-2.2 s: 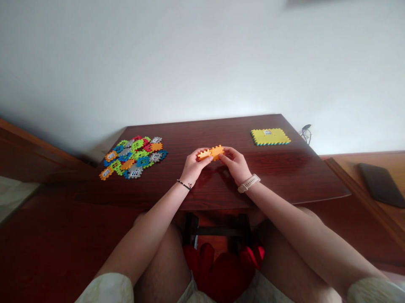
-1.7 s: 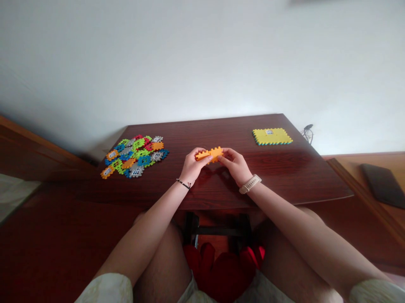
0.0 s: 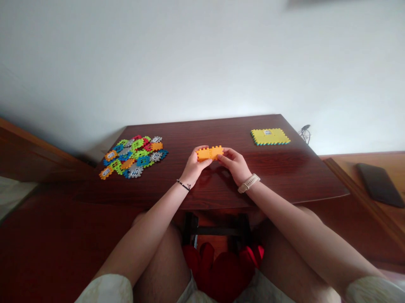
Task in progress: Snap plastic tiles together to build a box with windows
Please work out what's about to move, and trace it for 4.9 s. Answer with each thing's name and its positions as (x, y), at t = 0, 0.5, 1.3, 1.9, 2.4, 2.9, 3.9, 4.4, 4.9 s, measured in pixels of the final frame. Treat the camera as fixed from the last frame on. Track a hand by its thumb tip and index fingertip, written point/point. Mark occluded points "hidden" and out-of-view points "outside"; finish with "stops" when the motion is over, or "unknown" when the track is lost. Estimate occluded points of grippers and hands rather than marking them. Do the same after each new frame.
right hand: (217, 155)/(217, 152) (224, 150)/(222, 145) (220, 154)/(219, 149) (219, 155)/(219, 149) (218, 155)/(219, 148) (216, 158)/(216, 151) stops

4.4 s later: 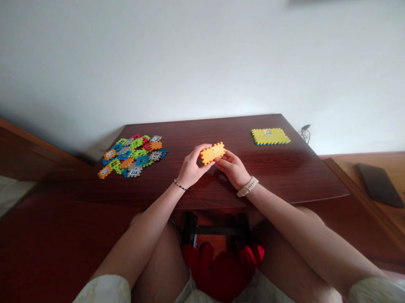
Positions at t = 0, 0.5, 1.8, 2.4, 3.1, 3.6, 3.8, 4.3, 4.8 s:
orange plastic tile: (218, 151) (219, 151) (226, 149) (228, 150) (227, 151) (225, 152) (224, 152) (229, 151) (232, 150)
orange plastic tile: (208, 155) (208, 156) (214, 154) (216, 154) (215, 155) (213, 156) (212, 157) (216, 154) (219, 153)
orange plastic tile: (156, 146) (156, 146) (156, 146) (157, 145) (158, 146) (166, 147) (169, 147) (188, 156) (199, 156)
left hand: (213, 161)/(210, 147) (213, 161)/(211, 147) (198, 159)/(200, 144) (162, 148)/(158, 142) (162, 148)/(158, 141) (166, 149)/(166, 140) (171, 149)/(172, 144) (191, 155)/(191, 151) (200, 156)/(198, 150)
right hand: (214, 159)/(214, 152) (214, 160)/(214, 152) (219, 157)/(224, 154) (221, 157)/(228, 156) (220, 158)/(226, 157) (219, 160)/(225, 156) (217, 161)/(224, 157) (223, 158)/(229, 156) (225, 157)/(231, 156)

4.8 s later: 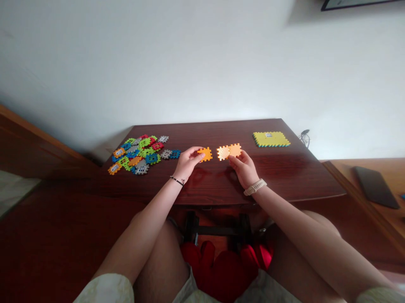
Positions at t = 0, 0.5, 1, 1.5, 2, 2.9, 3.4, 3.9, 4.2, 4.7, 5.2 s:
left hand: (205, 155)/(203, 150) (211, 156)/(210, 149) (210, 156)/(211, 150) (211, 156)/(211, 151) (211, 156)/(211, 151) (215, 158)/(211, 154) (218, 157)/(211, 156) (216, 158)/(210, 156) (216, 157)/(209, 157) (216, 160)/(210, 155) (209, 157)/(206, 152)
right hand: (229, 156)/(234, 155) (228, 155)/(232, 153) (228, 155)/(232, 154) (228, 155)/(232, 152) (228, 156)/(232, 153) (224, 159)/(230, 152) (223, 158)/(229, 155) (222, 160)/(228, 157) (222, 160)/(228, 158) (222, 160)/(228, 158) (225, 158)/(227, 154)

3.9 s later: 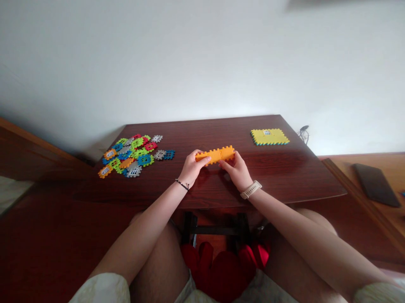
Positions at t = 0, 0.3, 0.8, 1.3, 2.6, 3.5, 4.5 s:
orange plastic tile: (228, 152) (228, 153) (228, 153) (225, 152) (225, 166) stops
orange plastic tile: (216, 156) (216, 156) (215, 155) (212, 154) (213, 167) (212, 168) (210, 167)
orange plastic tile: (203, 157) (203, 157) (203, 157) (199, 157) (201, 168) (203, 169) (198, 169)
left hand: (212, 158)/(205, 157) (212, 158)/(205, 157) (212, 161)/(206, 156) (204, 158)/(202, 152) (204, 171)/(208, 166) (203, 175)/(210, 171) (195, 172)/(199, 164)
right hand: (218, 161)/(225, 157) (218, 161)/(225, 158) (218, 161)/(225, 158) (221, 158)/(224, 153) (228, 172)/(224, 165) (224, 171)/(215, 171) (226, 172)/(219, 164)

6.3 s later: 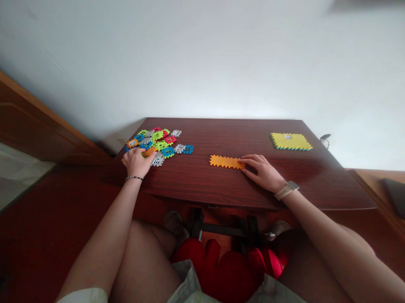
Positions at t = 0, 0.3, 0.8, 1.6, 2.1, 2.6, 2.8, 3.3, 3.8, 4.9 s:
orange plastic tile: (216, 160) (216, 160) (216, 160) (216, 160) (216, 160) (216, 160) (216, 160) (219, 166) (218, 169) (218, 172)
orange plastic tile: (150, 151) (150, 151) (165, 143) (220, 143) (230, 146) (228, 149) (229, 150) (229, 154) (231, 156) (228, 157)
left hand: (155, 153)/(147, 152) (156, 152)/(148, 152) (168, 147)/(163, 139) (218, 150)/(220, 138) (226, 152)/(234, 140) (225, 152)/(228, 139) (226, 152)/(229, 145) (226, 152)/(229, 149) (229, 156)/(228, 153) (227, 162)/(227, 156)

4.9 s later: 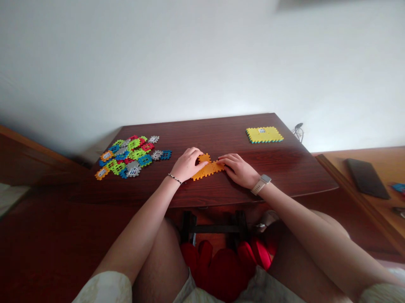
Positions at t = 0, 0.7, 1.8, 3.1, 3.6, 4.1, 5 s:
left hand: (206, 162)/(205, 157) (212, 176)/(208, 154) (211, 172)/(211, 157) (210, 172)/(209, 163) (210, 172)/(208, 164) (210, 172)/(210, 163) (198, 172)/(198, 153)

